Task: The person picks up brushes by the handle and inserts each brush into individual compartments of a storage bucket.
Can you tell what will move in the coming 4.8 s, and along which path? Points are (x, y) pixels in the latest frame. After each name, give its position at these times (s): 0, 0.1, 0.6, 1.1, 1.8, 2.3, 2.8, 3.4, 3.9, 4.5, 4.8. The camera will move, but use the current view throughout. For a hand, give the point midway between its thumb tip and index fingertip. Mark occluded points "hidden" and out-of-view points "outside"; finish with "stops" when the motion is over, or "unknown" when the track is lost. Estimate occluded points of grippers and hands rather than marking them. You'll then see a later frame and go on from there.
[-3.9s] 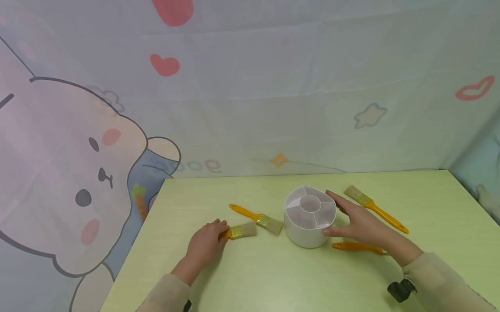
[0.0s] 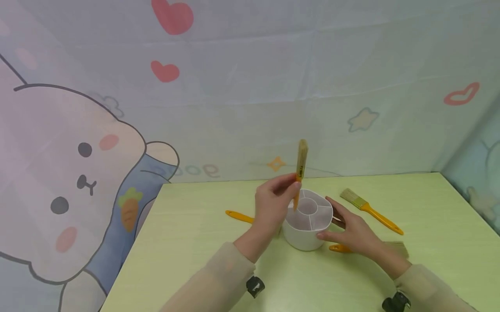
yellow-handled paintbrush: (298, 179) (300, 179) (305, 179) (307, 186) (313, 191) (315, 196) (314, 197) (308, 207) stops
left hand: (295, 178) (296, 177) (302, 176) (304, 185) (309, 192) (310, 196) (311, 196) (303, 186) (281, 185) (255, 196) (252, 203)

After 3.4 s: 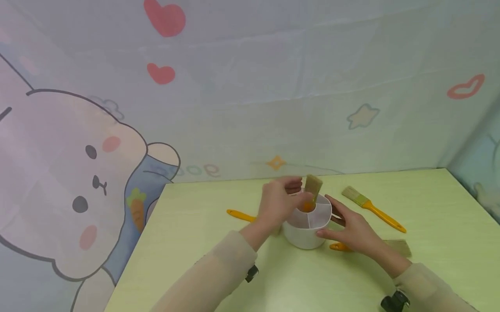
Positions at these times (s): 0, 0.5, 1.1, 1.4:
left hand: (302, 185) (280, 184) (254, 195) (251, 202)

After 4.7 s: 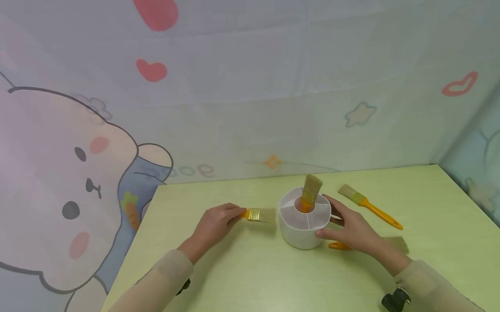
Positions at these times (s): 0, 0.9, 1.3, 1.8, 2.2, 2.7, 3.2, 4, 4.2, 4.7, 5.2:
yellow-handled paintbrush: (245, 213) (263, 196) (283, 189) (294, 189) (293, 193) (295, 199) (294, 201) (300, 221) (296, 223) stops
left hand: (243, 212) (261, 195) (279, 188) (290, 187) (289, 190) (292, 196) (290, 198) (285, 199) (282, 199) (273, 199) (267, 200)

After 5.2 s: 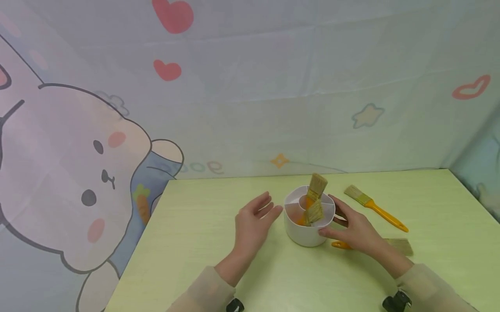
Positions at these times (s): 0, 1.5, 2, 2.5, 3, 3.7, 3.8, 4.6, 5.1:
yellow-handled paintbrush: (373, 245) (373, 245) (373, 245) (373, 245) (373, 245) (373, 245) (373, 245) (370, 244) (361, 247)
left hand: (272, 197) (286, 213) (289, 210) stops
right hand: (318, 209) (325, 214) (332, 216) (341, 219) (351, 227) (354, 242) (354, 244) (354, 250) (350, 254)

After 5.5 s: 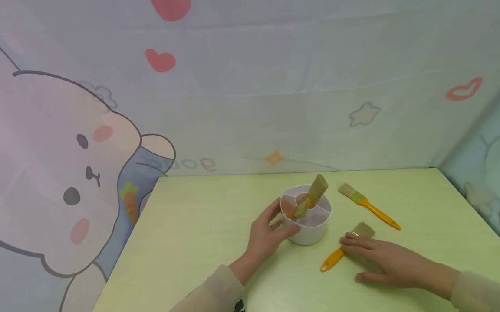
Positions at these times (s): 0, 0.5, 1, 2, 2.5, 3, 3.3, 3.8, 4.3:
yellow-handled paintbrush: (348, 246) (346, 247) (346, 247) (353, 242) (354, 242) (354, 240) (354, 240) (357, 238) (358, 236)
right hand: (339, 255) (340, 251) (337, 254) (344, 242) (347, 240) (346, 237) (347, 235) (349, 234) (351, 233)

